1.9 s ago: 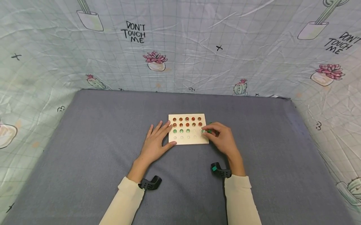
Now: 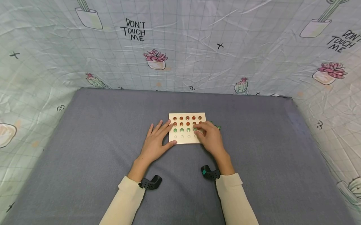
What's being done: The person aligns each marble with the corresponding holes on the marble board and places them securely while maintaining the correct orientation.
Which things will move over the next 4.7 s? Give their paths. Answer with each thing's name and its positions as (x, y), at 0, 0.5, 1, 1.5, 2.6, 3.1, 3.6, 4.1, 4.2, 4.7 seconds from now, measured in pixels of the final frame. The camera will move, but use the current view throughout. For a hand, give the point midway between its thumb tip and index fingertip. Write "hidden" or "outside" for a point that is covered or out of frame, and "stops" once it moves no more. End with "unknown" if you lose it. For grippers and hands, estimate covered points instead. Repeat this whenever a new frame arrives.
right hand: (193, 130) (193, 130) (193, 130) (192, 129) (208, 124) (213, 127) (210, 132) stops

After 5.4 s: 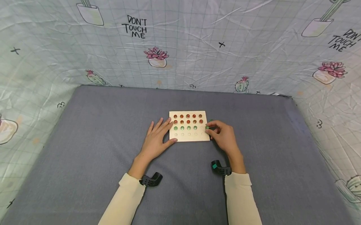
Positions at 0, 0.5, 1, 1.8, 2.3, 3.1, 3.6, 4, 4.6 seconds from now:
right hand: (205, 129) (201, 129) (199, 128) (199, 128) (199, 128) (199, 127) (207, 123) (217, 122) (220, 126)

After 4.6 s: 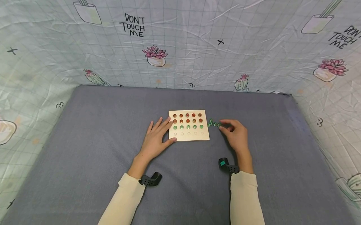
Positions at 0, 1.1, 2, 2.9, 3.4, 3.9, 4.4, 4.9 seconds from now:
green glass marble: (218, 124) (219, 125) (218, 122) (204, 123) (194, 126) (188, 127) (182, 131) (178, 133)
right hand: (219, 125) (218, 125) (216, 122) (202, 123) (192, 126) (186, 128) (180, 131) (175, 134)

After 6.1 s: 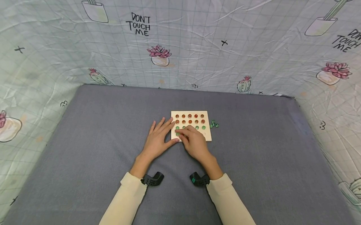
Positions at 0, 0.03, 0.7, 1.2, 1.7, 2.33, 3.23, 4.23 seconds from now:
right hand: (176, 133) (176, 133) (177, 132) (177, 133) (177, 133) (187, 127) (216, 120) (210, 125)

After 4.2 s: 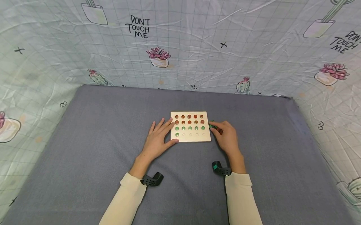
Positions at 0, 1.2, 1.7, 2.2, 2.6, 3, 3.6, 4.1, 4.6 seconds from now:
green glass marble: (211, 126) (209, 126) (206, 127) (204, 127) (199, 130) (194, 131) (187, 133) (185, 134) (184, 134)
right hand: (209, 126) (207, 126) (204, 127) (202, 128) (196, 131) (191, 133) (184, 134) stops

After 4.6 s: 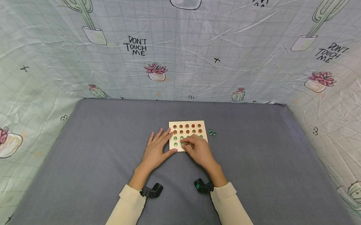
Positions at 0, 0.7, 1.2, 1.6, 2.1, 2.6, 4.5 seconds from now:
right hand: (180, 144) (181, 144) (181, 143) (182, 143) (182, 144) (194, 136) (213, 135)

